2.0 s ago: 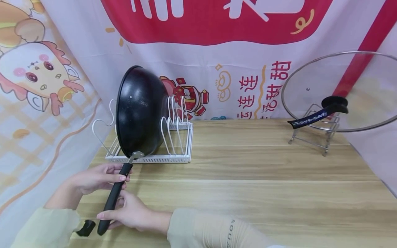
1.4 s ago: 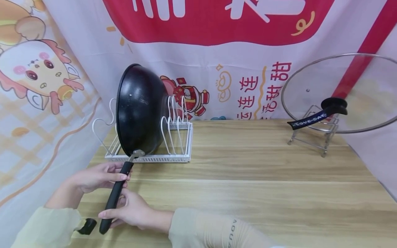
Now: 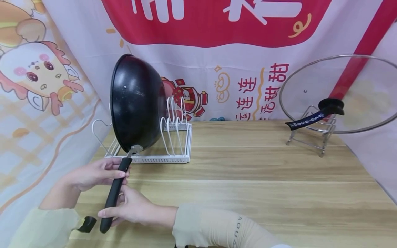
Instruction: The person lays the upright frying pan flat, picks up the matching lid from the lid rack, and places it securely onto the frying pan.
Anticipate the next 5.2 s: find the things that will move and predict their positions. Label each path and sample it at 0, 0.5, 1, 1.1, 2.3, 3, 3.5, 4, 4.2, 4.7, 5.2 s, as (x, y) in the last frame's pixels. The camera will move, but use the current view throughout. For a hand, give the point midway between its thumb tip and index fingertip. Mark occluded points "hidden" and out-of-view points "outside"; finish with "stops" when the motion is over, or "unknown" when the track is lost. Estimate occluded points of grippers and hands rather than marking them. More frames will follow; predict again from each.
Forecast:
black frying pan: (136, 107) (135, 104) (134, 100) (133, 100) (132, 92) (134, 88) (135, 85) (140, 81) (145, 80) (154, 79) (158, 78)
left hand: (124, 171) (124, 169) (123, 167) (124, 167) (123, 162) (123, 159) (124, 157) (126, 155) (127, 155) (131, 151) (135, 151)
right hand: (101, 202) (101, 198) (100, 198) (100, 198) (101, 197) (101, 195) (102, 193) (102, 192) (102, 190) (105, 183) (108, 181)

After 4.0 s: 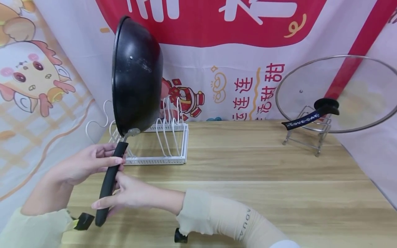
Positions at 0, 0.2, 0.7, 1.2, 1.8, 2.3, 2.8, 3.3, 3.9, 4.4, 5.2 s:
black frying pan: (135, 81) (140, 81) (149, 79) (153, 79) (157, 78) (163, 78) (169, 79) (174, 80) (181, 82) (187, 86) (197, 87)
left hand: (120, 157) (121, 157) (126, 153) (130, 153) (134, 151) (140, 149) (146, 147) (154, 145) (165, 146) (171, 146) (184, 145)
right hand: (96, 195) (96, 193) (99, 187) (102, 184) (108, 190) (114, 194) (121, 192) (128, 191) (141, 190) (149, 191) (165, 183)

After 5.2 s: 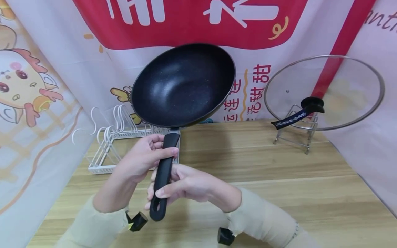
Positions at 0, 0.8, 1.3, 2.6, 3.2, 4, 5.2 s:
black frying pan: (183, 90) (196, 91) (203, 96) (209, 103) (211, 107) (216, 115) (214, 121)
left hand: (173, 149) (188, 148) (197, 152) (207, 158) (210, 160) (216, 166) (218, 172)
right hand: (153, 189) (173, 186) (183, 189) (194, 191) (196, 193) (205, 199) (209, 205)

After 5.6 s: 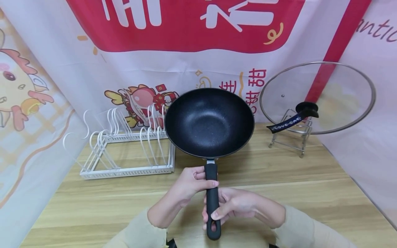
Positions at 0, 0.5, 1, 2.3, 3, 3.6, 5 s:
black frying pan: (210, 126) (210, 130) (210, 135) (210, 140) stops
left hand: (214, 178) (215, 181) (216, 185) (217, 189) (218, 191) (218, 190) (222, 187)
right hand: (205, 211) (207, 212) (208, 215) (210, 220) (211, 222) (212, 223) (223, 220)

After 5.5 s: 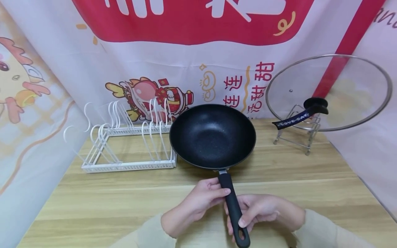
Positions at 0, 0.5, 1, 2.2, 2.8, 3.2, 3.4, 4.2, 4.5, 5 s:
left hand: (226, 184) (223, 185) (218, 188) (239, 155) (249, 139) (255, 136) (260, 134) (268, 127) (278, 121) (281, 117)
right hand: (230, 218) (233, 220) (233, 219) (249, 195) (257, 167) (264, 155) (271, 148) (303, 136) (312, 132) (317, 131)

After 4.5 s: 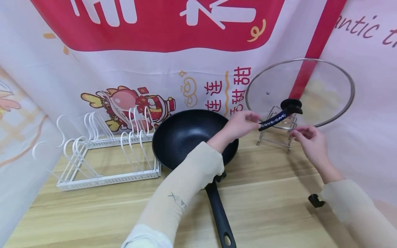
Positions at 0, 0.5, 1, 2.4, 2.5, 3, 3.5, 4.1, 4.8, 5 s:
left hand: (257, 122) (260, 119) (260, 119) (266, 121) (266, 121) (265, 121) (263, 124) (262, 127) stops
right hand: (289, 131) (293, 130) (293, 131) (282, 142) (282, 142) (283, 143) (283, 145) (281, 146) stops

